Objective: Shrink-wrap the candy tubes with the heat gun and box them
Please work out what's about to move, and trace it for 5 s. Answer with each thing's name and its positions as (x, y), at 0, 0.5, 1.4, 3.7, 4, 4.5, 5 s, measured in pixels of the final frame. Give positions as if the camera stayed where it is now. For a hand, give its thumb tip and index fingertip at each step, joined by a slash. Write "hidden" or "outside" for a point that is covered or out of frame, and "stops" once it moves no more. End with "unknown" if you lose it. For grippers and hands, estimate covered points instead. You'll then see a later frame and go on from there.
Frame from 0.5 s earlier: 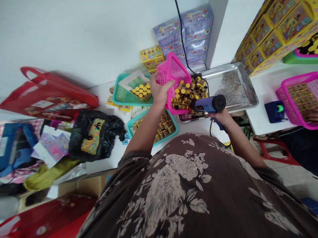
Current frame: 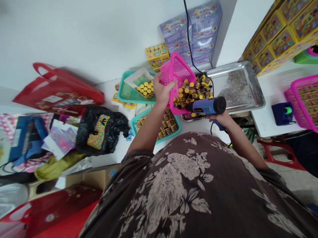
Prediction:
pink plastic basket: hidden (177, 73) (179, 75) (132, 77) stops
blue heat gun: (208, 106) (217, 100) (221, 98) (231, 116) (229, 117) (223, 113) (224, 112)
right hand: (206, 118)/(209, 114) (212, 112)/(216, 107) (214, 109)/(219, 104) (225, 127)/(232, 123) (224, 127)/(232, 122) (219, 125)/(225, 122) (220, 123)/(225, 122)

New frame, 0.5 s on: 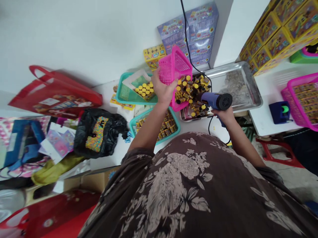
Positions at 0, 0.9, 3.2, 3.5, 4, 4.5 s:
pink plastic basket: (175, 74) (177, 76) (131, 78) stops
blue heat gun: (216, 100) (219, 98) (230, 116) (227, 117) (222, 112) (222, 111)
left hand: (176, 78)/(162, 68) (182, 86)/(166, 72) (198, 138)/(194, 140) (196, 121)/(195, 122) (187, 98)/(187, 98) (194, 103)/(192, 100)
right hand: (210, 112)/(215, 107) (213, 109)/(217, 104) (224, 126)/(231, 122) (223, 127)/(231, 122) (218, 124)/(224, 122) (219, 123)/(224, 122)

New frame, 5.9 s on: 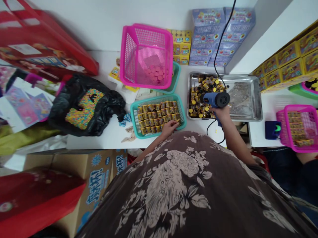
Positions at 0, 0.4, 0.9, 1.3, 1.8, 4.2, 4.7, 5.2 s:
blue heat gun: (215, 100) (210, 96) (213, 98) (216, 100) (229, 117) (225, 94) (222, 93) (219, 92)
left hand: (181, 123)/(178, 125) (176, 124)/(174, 126) (170, 121)/(169, 123) (180, 117)/(181, 117) (197, 113)/(199, 111) unknown
right hand: (209, 109)/(213, 106) (204, 106)/(207, 103) unknown

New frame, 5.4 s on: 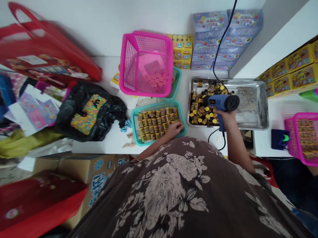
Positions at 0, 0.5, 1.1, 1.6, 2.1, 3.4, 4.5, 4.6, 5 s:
blue heat gun: (222, 102) (220, 101) (222, 99) (225, 100) (227, 102) (232, 104) hidden hidden hidden
left hand: (183, 126)/(182, 129) (181, 126)/(180, 128) (192, 118)/(192, 120) (199, 119)/(199, 120) (199, 115)/(198, 117) (207, 98)/(210, 92) (226, 99)/(229, 96) (229, 105)/(231, 101) (216, 95)/(217, 94)
right hand: (213, 110)/(218, 109) (211, 111)/(215, 109) (213, 108)/(219, 105) (216, 109)/(219, 111) (215, 114)/(219, 112) (220, 113)/(225, 115) unknown

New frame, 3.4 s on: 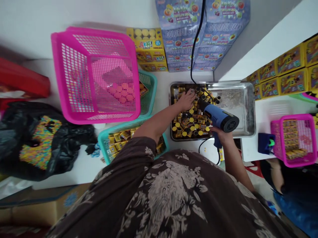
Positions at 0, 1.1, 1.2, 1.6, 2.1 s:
blue heat gun: (219, 116) hidden hidden hidden (248, 142)
left hand: (192, 104)/(196, 97) (213, 105)/(217, 100) (217, 110)/(219, 105) (203, 100)/(204, 98) (200, 106)/(202, 100)

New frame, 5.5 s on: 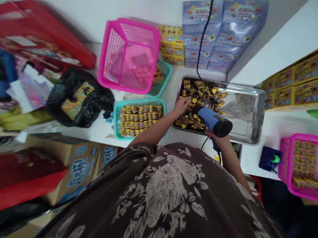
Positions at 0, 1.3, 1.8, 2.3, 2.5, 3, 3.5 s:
blue heat gun: (212, 120) (171, 125) (149, 129) (152, 143) (170, 141) (171, 146) (156, 148)
teal basket with rows of candy tubes: (140, 119) (143, 120) (141, 127) (138, 134) (137, 135) (135, 136) (141, 134)
left hand: (188, 101)/(190, 100) (120, 125)/(123, 125) unknown
right hand: (203, 133)/(209, 132) (169, 139)/(174, 134) (149, 144)/(156, 138) (153, 159)/(162, 151) (167, 156)/(176, 151) (170, 163)/(179, 157) (161, 161)/(166, 153)

